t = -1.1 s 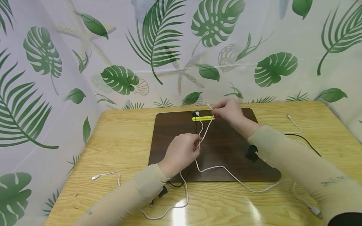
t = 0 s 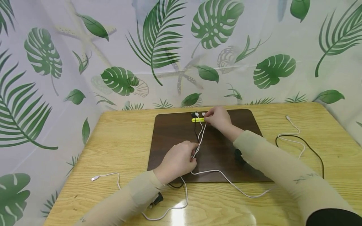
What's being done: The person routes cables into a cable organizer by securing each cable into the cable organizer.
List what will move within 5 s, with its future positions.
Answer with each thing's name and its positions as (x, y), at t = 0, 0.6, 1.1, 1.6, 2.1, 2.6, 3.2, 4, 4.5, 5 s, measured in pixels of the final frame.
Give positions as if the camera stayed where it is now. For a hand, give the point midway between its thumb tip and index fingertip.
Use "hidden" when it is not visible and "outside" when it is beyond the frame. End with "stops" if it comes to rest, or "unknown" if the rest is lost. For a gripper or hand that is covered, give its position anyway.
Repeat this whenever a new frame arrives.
long white cable: (221, 172) (221, 171) (224, 171) (227, 171) (227, 172) (227, 172) (223, 175) (230, 174) stops
left hand: (200, 150) (200, 150) (203, 150) (203, 157) (199, 161) (200, 162) (201, 157) (201, 161) stops

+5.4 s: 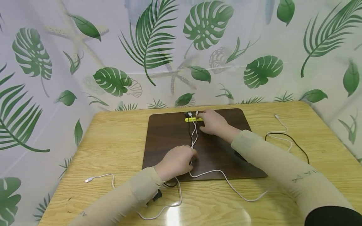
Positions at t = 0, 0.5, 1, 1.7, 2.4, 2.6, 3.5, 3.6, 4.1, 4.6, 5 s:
long white cable: (222, 172) (231, 176) stops
short white cable: (292, 144) (292, 144) (292, 144) (292, 144) (292, 144) (292, 144) (289, 155) (290, 155) (289, 154) (285, 150) (279, 144)
left hand: (198, 158) (201, 158) (206, 157) (214, 158) (220, 160) (222, 160) (229, 166) stops
right hand: (203, 122) (212, 123) (224, 124) (243, 126) (265, 126) (267, 128) (276, 135) (278, 136) (281, 139) (277, 135) (272, 129)

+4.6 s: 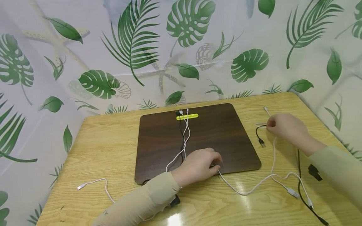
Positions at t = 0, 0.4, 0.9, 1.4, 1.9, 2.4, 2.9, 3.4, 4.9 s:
short white cable: (274, 142) (266, 136) (260, 125) (251, 116) (244, 117) (236, 112) (225, 104) (218, 101) (205, 111)
left hand: (222, 161) (221, 160) (219, 159) (217, 158) (217, 157) (216, 151) (215, 145) (213, 133) (206, 123)
right hand: (267, 128) (261, 122) (259, 111) (255, 103) (251, 94) (245, 87) (237, 81) (229, 81) (210, 105)

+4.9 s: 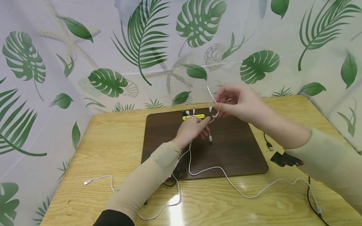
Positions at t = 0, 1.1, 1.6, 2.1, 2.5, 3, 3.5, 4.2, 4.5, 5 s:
short white cable: (217, 113) (225, 135) (226, 143) (224, 143) (224, 149) (223, 155) (221, 152) (217, 144) (217, 147) (221, 146)
left hand: (212, 124) (209, 120) (207, 113) (204, 116) (202, 122) (201, 127) (203, 118) (201, 111) (201, 115) (202, 118)
right hand: (218, 106) (227, 127) (231, 139) (231, 141) (232, 147) (232, 150) (230, 148) (224, 142) (225, 142) (231, 141)

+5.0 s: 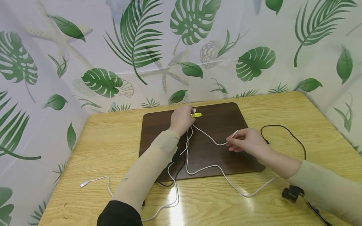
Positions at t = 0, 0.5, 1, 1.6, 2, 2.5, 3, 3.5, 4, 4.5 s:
short white cable: (218, 144) (216, 147) (217, 148) (217, 148) (217, 149) (218, 151) (221, 146) (220, 153) (219, 153) (217, 154)
right hand: (228, 139) (225, 141) (226, 140) (226, 142) (226, 142) (227, 142) (234, 138) (236, 152) (241, 144) (246, 135)

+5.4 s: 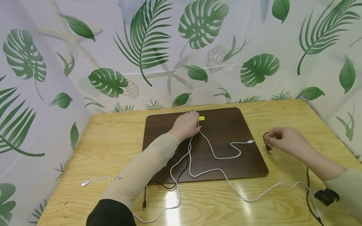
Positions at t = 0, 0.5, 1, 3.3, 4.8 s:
black USB cable: (308, 171) (307, 165) (307, 159) (304, 151) (304, 136)
left hand: (203, 123) (208, 123) (219, 126) (262, 137) (258, 134)
right hand: (264, 136) (268, 137) (274, 135) (300, 152) (298, 136)

